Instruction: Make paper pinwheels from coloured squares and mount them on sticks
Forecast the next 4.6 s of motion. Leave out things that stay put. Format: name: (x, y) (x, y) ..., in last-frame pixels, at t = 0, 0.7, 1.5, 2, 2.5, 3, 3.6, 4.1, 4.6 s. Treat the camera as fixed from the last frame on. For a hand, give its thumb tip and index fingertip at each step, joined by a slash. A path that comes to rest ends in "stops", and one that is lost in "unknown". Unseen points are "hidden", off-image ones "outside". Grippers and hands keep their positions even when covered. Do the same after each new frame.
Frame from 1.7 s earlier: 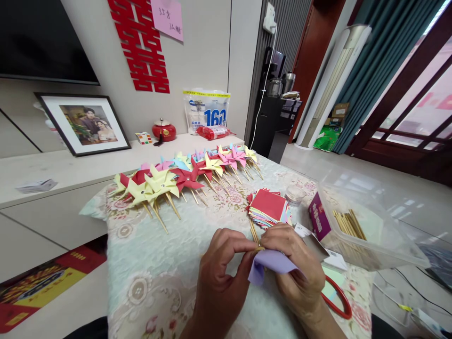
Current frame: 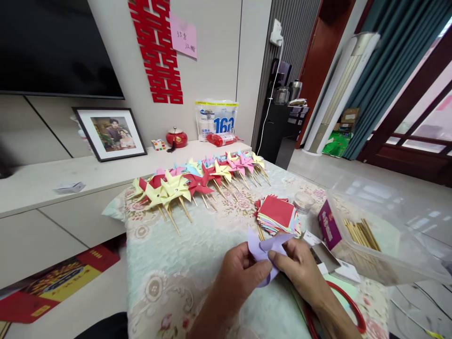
purple pinwheel paper: (268, 250) (246, 236) (253, 237) (258, 241) (253, 243) (250, 249) (255, 239) (250, 236) (232, 225)
wooden stick: hidden hidden hidden (248, 260) (239, 248) (237, 239) hidden hidden hidden
left hand: (278, 262)/(276, 253) (250, 238)/(248, 242) (260, 244)/(254, 235) (265, 256)/(260, 249) (252, 253)/(254, 244) (235, 236)/(240, 233) (256, 247)/(256, 236) (246, 243)/(248, 237) (233, 234)/(228, 226)
right hand: (268, 251)/(259, 246) (264, 244)/(260, 226) (272, 241)/(270, 239) (267, 243)/(262, 247) (263, 247)/(261, 255) (260, 249)/(262, 259) (263, 246)/(264, 254) (259, 252)/(260, 261) (265, 242)/(265, 254)

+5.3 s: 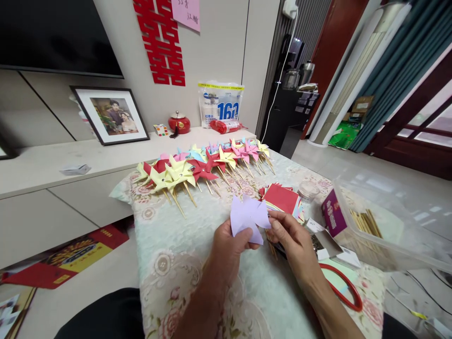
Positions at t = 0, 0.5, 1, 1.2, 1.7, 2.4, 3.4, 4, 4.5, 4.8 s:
purple pinwheel paper: (249, 218) (272, 227) (261, 238) (253, 229) (246, 222) (246, 222) (259, 223) (263, 234) (258, 229) (251, 224)
left hand: (256, 228)/(253, 222) (278, 245)/(274, 226) (262, 230)/(257, 226) (253, 224)/(249, 221) (246, 219)/(241, 217) (245, 218)/(241, 220) (262, 227)/(255, 215) (264, 230)/(264, 223) (260, 227)/(257, 222) (254, 222)/(253, 219)
right hand: (273, 221)/(267, 214) (277, 224)/(275, 211) (271, 227)/(272, 206) (276, 226)/(274, 213) (271, 236)/(255, 234) (267, 237)/(255, 236) (270, 227)/(274, 205) (275, 228)/(268, 212) (279, 224)/(280, 206) (265, 237)/(259, 239)

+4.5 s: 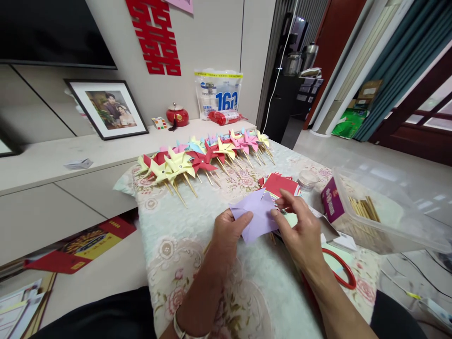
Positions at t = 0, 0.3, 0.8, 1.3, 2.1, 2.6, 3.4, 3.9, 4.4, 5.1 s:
purple pinwheel paper: (255, 215) (248, 210) (251, 206) (251, 208) (252, 213) (246, 207) (247, 208) (249, 206) (255, 208) (256, 209)
left hand: (257, 213)/(254, 209) (251, 209)/(250, 206) (254, 210)/(254, 211) (253, 212)/(253, 214) (254, 213)/(255, 212) (251, 210)/(248, 202) (251, 210)/(249, 204) (253, 212)/(250, 210) (256, 215)/(256, 215) (259, 217)/(256, 221)
right hand: (275, 210)/(276, 193) (262, 222)/(256, 224) (254, 229)/(249, 232) (259, 221)/(258, 228) (263, 217)/(262, 225) (256, 228)/(249, 229) (261, 225)/(254, 226) (257, 224)/(256, 232) (262, 219)/(264, 229) (265, 219)/(268, 227)

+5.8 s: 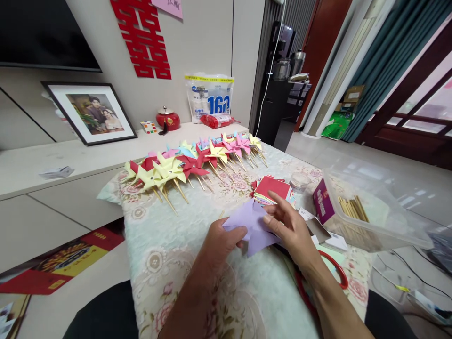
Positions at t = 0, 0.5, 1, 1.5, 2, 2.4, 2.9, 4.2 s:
purple pinwheel paper: (252, 227) (254, 236) (260, 227) (256, 227) (239, 220) (236, 218) (245, 220) (247, 223)
left hand: (247, 229)/(245, 234) (249, 239)/(250, 239) (260, 232)/(258, 218) (256, 229)/(253, 215) (240, 220)/(238, 211) (238, 220)/(237, 212) (246, 227)/(244, 220) (250, 231)/(250, 226)
right hand: (264, 215)/(267, 193) (256, 236)/(256, 197) (260, 224)/(266, 194) (254, 223)/(259, 199) (258, 223)/(250, 224) (251, 232)/(241, 236) (250, 231)/(255, 241) (252, 233)/(259, 241)

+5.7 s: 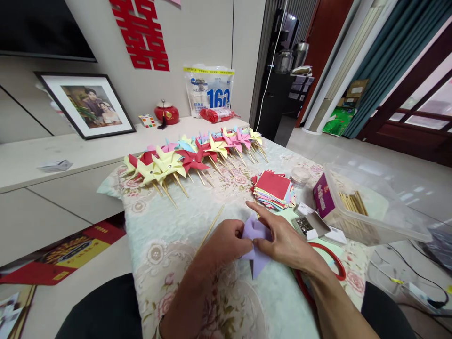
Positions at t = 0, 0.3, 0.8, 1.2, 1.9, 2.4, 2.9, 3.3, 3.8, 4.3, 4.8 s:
purple pinwheel paper: (256, 241) (258, 235) (259, 220) (254, 222) (234, 214) (241, 218) (244, 220) (243, 220) (244, 220) (240, 216) (241, 216)
left hand: (250, 244)/(252, 242) (254, 226)/(251, 224) (262, 222)/(259, 211) (256, 219)/(257, 212) (236, 211)/(236, 207) (245, 217)/(243, 216) (248, 220)/(249, 215) (249, 221)/(250, 216) (250, 221)/(249, 215) (246, 216)/(246, 209) (246, 217)/(247, 211)
right hand: (261, 242)/(246, 202) (262, 233)/(253, 195) (261, 216)/(266, 188) (254, 217)/(259, 192) (251, 225)/(241, 227) (251, 227)/(253, 234) (253, 225)/(257, 231) (254, 226)/(258, 232) (251, 223)/(254, 229) (250, 225)/(253, 228) (246, 228)/(246, 228)

